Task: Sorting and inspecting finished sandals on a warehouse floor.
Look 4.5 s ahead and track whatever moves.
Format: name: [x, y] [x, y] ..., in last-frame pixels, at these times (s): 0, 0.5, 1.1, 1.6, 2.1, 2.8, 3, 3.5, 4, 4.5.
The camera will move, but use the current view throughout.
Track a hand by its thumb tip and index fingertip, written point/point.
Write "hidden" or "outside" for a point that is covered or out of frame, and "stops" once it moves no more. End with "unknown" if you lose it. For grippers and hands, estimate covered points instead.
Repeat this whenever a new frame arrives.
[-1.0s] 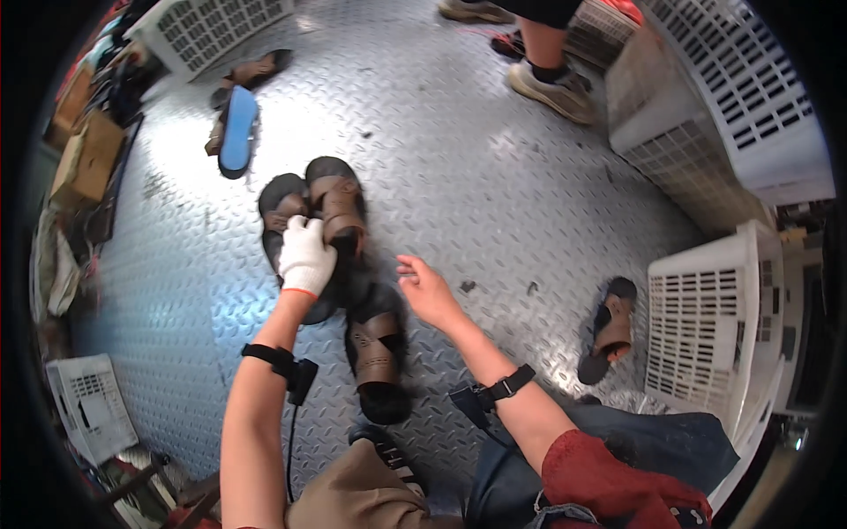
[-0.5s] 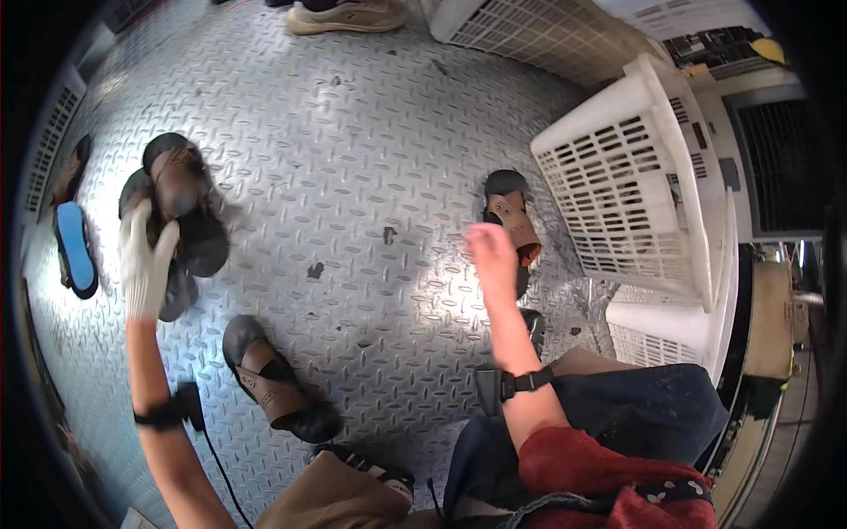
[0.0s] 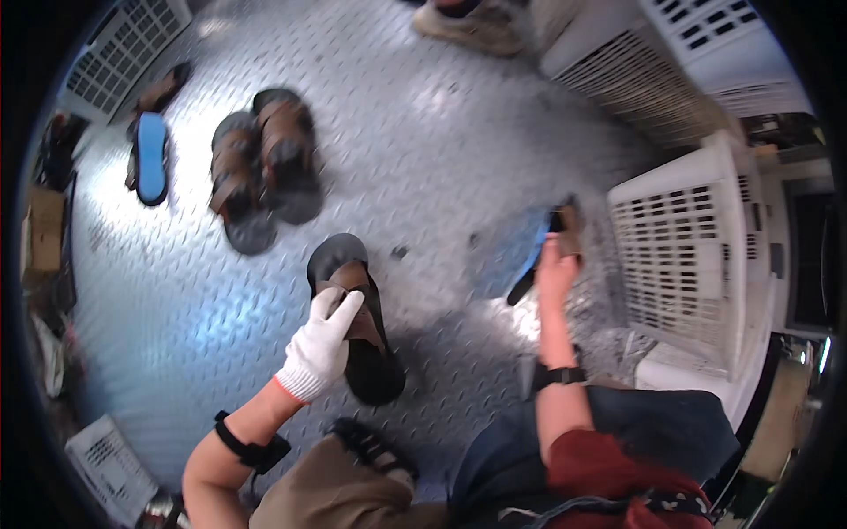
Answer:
brown sandal with black footbed: [355, 315] [491, 197] [481, 200] stops
brown sandal with black footbed: [545, 247] [541, 195] [541, 186] stops
brown sandal with blue sole: [148, 157] [148, 157] [148, 157] [148, 157] [148, 157] [170, 123] [153, 138] [148, 108] [172, 121] [171, 141]
brown sandal with heel strap: [161, 90] [161, 90] [161, 90] [161, 90] [161, 90] [161, 90] [161, 90] [161, 90] [167, 87] [149, 124]
left hand: [339, 334]/[359, 294] [482, 240]/[479, 183] [209, 513]/[200, 490] outside [56, 390]/[67, 381] [158, 151]/[156, 154] [150, 149]/[149, 148] [114, 142]/[121, 122] [151, 118]/[159, 87] [144, 137]/[140, 150]
right hand: [555, 241]/[553, 237] [534, 222]/[546, 221] [565, 373]/[558, 358] [513, 260]/[512, 262] [443, 352]/[422, 340] [163, 230]/[171, 239] [167, 173]/[187, 178] [180, 100]/[185, 109] [197, 98]/[204, 102] [192, 120]/[196, 124]

